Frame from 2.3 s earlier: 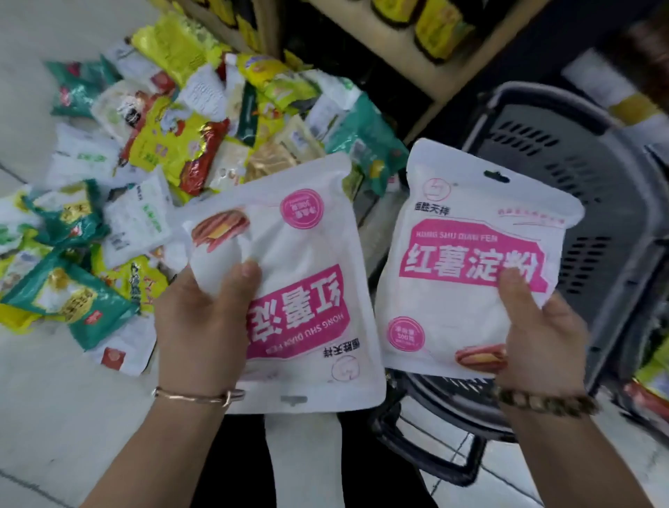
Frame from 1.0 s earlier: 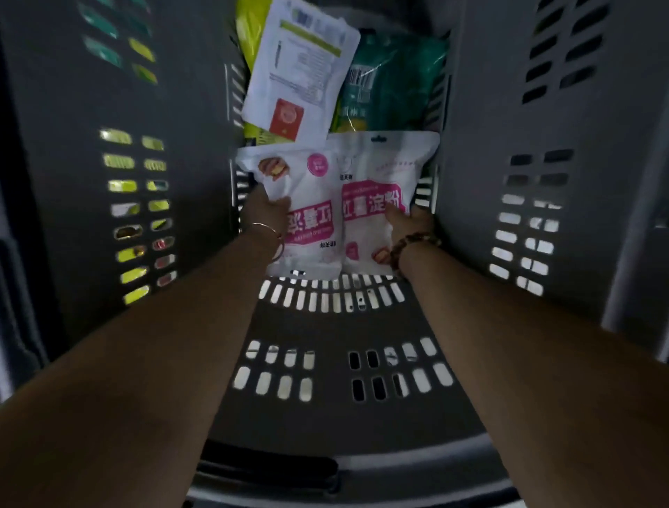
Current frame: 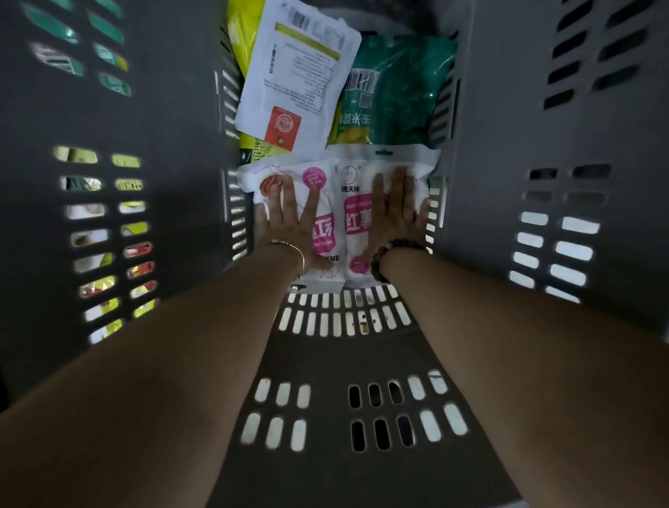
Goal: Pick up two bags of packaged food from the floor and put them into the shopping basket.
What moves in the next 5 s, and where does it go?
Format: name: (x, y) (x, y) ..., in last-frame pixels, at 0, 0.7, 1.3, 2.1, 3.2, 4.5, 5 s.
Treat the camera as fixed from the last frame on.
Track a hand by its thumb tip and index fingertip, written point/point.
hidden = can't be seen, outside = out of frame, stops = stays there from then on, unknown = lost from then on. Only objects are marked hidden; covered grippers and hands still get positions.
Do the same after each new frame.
gold spouted seasoning pouch: outside outside outside (10, 175) outside (30, 231) outside
yellow and green chicken bouillon pouch with chef mascot: hidden hidden (97, 151) (97, 151) (97, 151) (85, 141) (61, 134)
left hand: (336, 261)/(309, 179) (314, 212)/(309, 186) outside outside outside (7, 234)/(19, 232) outside
right hand: (353, 256)/(383, 171) (366, 222)/(381, 184) outside outside/(87, 151) (104, 205)/(72, 139) (137, 164)/(113, 126) (139, 161)/(113, 129)

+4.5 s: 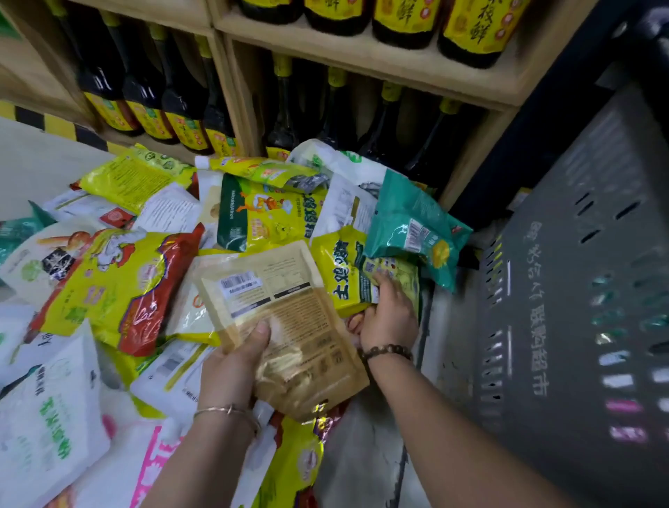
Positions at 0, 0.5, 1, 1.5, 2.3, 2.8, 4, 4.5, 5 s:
gold spouted seasoning pouch: (282, 327) (272, 308) (219, 279) (97, 213) hidden outside (606, 292) (613, 289) (625, 307)
yellow and green chicken bouillon pouch with chef mascot: (361, 272) (386, 259) (394, 220) (366, 87) outside outside (634, 306) (637, 305) (663, 318)
left hand: (267, 322)/(268, 324) (260, 313)/(269, 298) (197, 256)/(199, 259) (114, 186)/(123, 200) outside outside (536, 337)/(562, 267) (527, 318)/(560, 261) (635, 210)/(634, 169)
right hand: (373, 304)/(375, 271) (409, 299)/(414, 270) (432, 196)/(419, 205) (450, 0)/(423, 74) unknown

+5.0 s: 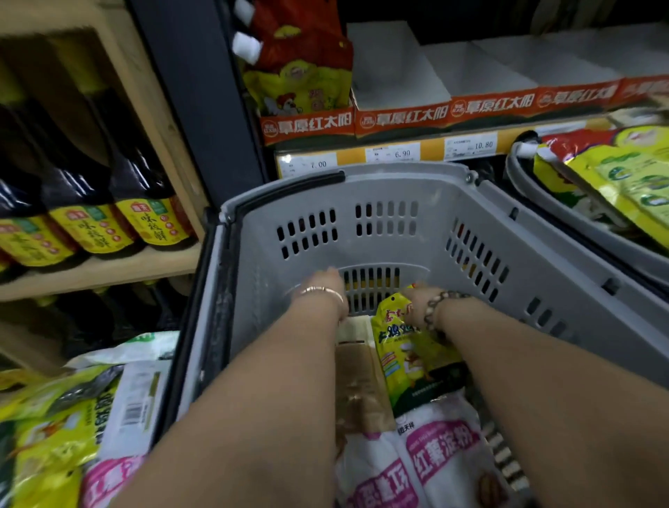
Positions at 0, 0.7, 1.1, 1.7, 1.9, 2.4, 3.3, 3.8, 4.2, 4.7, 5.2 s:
yellow chicken seasoning pouch with white hen: hidden outside outside outside outside (74, 501) outside outside outside outside outside
white and pink sweet potato starch bag: (110, 482) (110, 482) (110, 482) (110, 482) (110, 482) (110, 482) (110, 482) (135, 505) outside outside outside
left hand: (332, 294)/(324, 265) (49, 328)/(21, 271) outside outside outside outside outside outside outside outside outside
right hand: (403, 291)/(397, 261) (125, 264)/(140, 218) outside outside outside outside (108, 503)/(173, 446) outside/(186, 475) outside outside outside

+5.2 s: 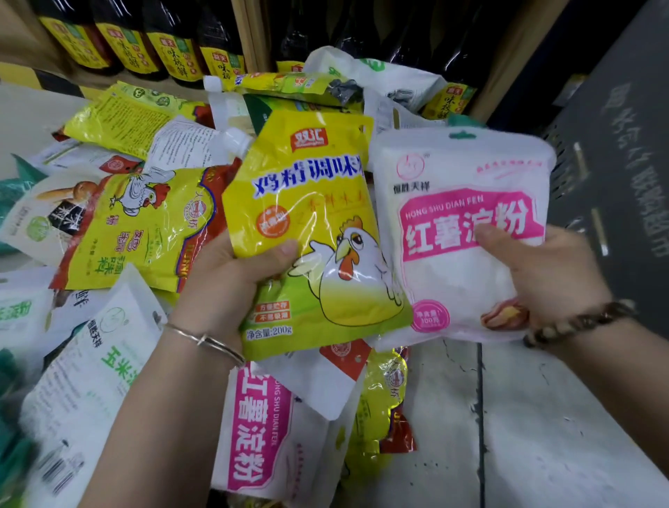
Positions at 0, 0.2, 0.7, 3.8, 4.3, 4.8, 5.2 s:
yellow chicken seasoning pouch with white hen: (314, 233) (305, 194) hidden hidden hidden outside outside
white and pink sweet potato starch bag: (462, 233) (487, 180) hidden hidden hidden outside outside
left hand: (298, 246)/(299, 230) (272, 189)/(278, 184) outside unknown
right hand: (476, 219)/(480, 228) (499, 153)/(502, 157) outside unknown

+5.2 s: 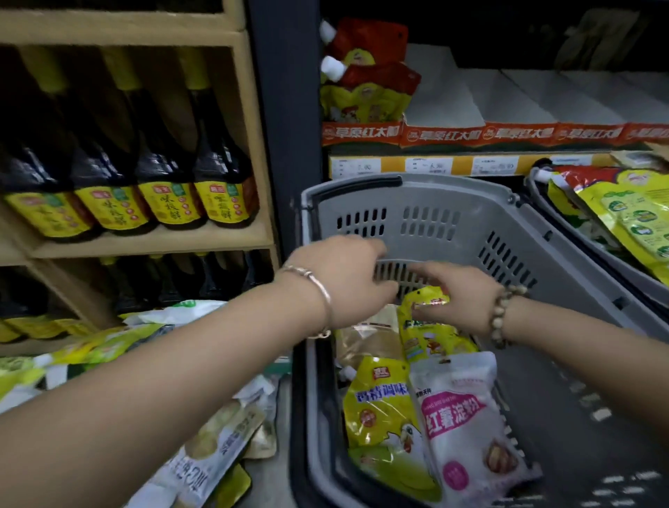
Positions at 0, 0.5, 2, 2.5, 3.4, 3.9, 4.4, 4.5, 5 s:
white and tan mushroom seasoning pouch: (214, 445) (214, 445) (214, 445) (214, 445) (214, 445) (214, 445) (214, 460) (219, 458) (207, 444)
left hand: (393, 278)/(381, 252) (134, 368)/(133, 326) outside outside outside outside outside outside outside
right hand: (401, 312)/(397, 261) (204, 336)/(203, 294) outside outside/(148, 464) outside/(143, 496) (116, 497)/(127, 495) (196, 491)/(187, 421) (197, 480)/(199, 422) (184, 430)/(186, 432)

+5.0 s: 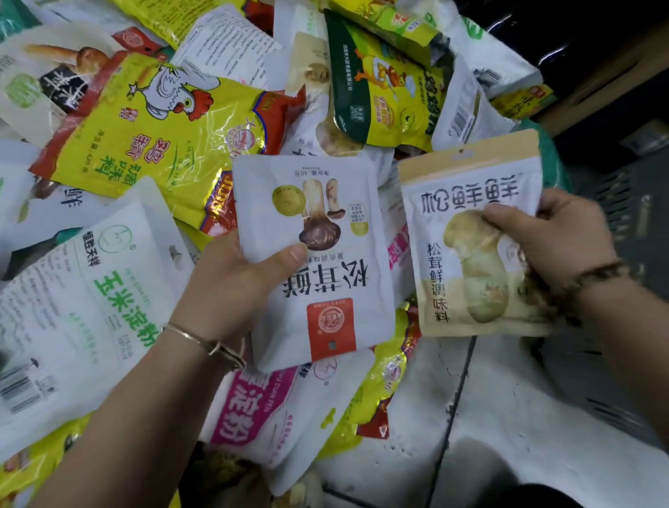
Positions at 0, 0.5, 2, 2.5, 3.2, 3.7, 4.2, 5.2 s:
white matsutake seasoning packet with red label: (311, 262) hidden outside outside outside hidden hidden hidden
white matsutake seasoning packet with red label: (316, 259) outside outside outside (655, 360) (655, 360) hidden hidden
white and tan mushroom seasoning pouch: (479, 236) outside (666, 393) outside (658, 386) (658, 386) hidden hidden

